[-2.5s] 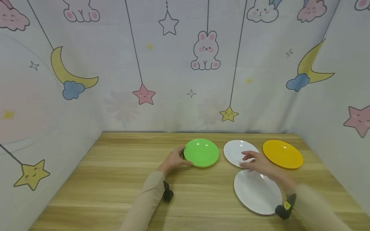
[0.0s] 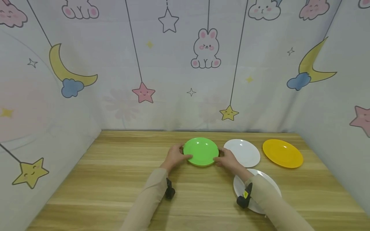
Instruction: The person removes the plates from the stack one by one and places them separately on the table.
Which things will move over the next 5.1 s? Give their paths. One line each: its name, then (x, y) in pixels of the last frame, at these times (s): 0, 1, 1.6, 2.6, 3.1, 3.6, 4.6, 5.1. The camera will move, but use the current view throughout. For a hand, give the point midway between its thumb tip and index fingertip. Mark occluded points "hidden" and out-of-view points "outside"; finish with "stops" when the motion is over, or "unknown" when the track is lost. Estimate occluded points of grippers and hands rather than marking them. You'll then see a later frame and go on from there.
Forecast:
green plate: (201, 151) (197, 150) (194, 149) (174, 143) (163, 144) (155, 145) (156, 151) (156, 152)
left hand: (186, 149) (181, 147) (178, 145) (157, 142) (147, 144) (139, 145) (141, 153) (140, 154)

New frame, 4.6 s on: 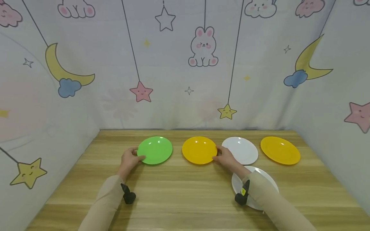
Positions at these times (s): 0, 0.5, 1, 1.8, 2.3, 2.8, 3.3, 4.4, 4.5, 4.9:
left hand: (139, 152) (138, 153) (139, 152) (140, 153) (141, 146) (158, 143) (173, 144) (183, 149) stops

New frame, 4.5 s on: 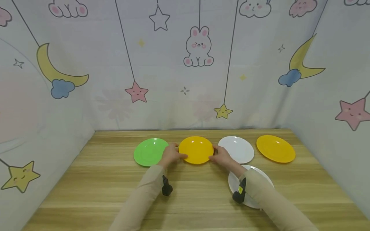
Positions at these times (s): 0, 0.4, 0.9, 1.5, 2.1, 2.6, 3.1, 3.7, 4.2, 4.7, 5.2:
yellow plate: (196, 150) (196, 150) (195, 150) (195, 150) (195, 148) (191, 146) (185, 142) (171, 140) (151, 137) (137, 138) (121, 141)
left hand: (180, 150) (181, 150) (181, 153) (178, 150) (177, 146) (174, 143) (168, 140) (154, 139) (134, 138) (120, 140) (104, 144)

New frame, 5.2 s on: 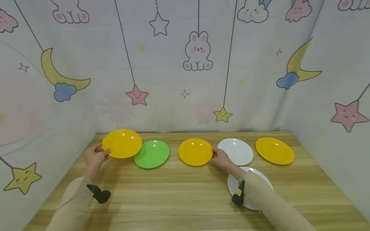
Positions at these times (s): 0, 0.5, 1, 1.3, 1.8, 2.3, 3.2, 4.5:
yellow plate: (122, 143) (115, 147) (115, 151) (116, 152) (114, 154) stops
yellow plate: (195, 152) (195, 152) (195, 152) (195, 152) (195, 152) (195, 152) (196, 151) (191, 158)
left hand: (105, 147) (101, 151) (98, 156) (100, 158) (98, 161) (99, 163) stops

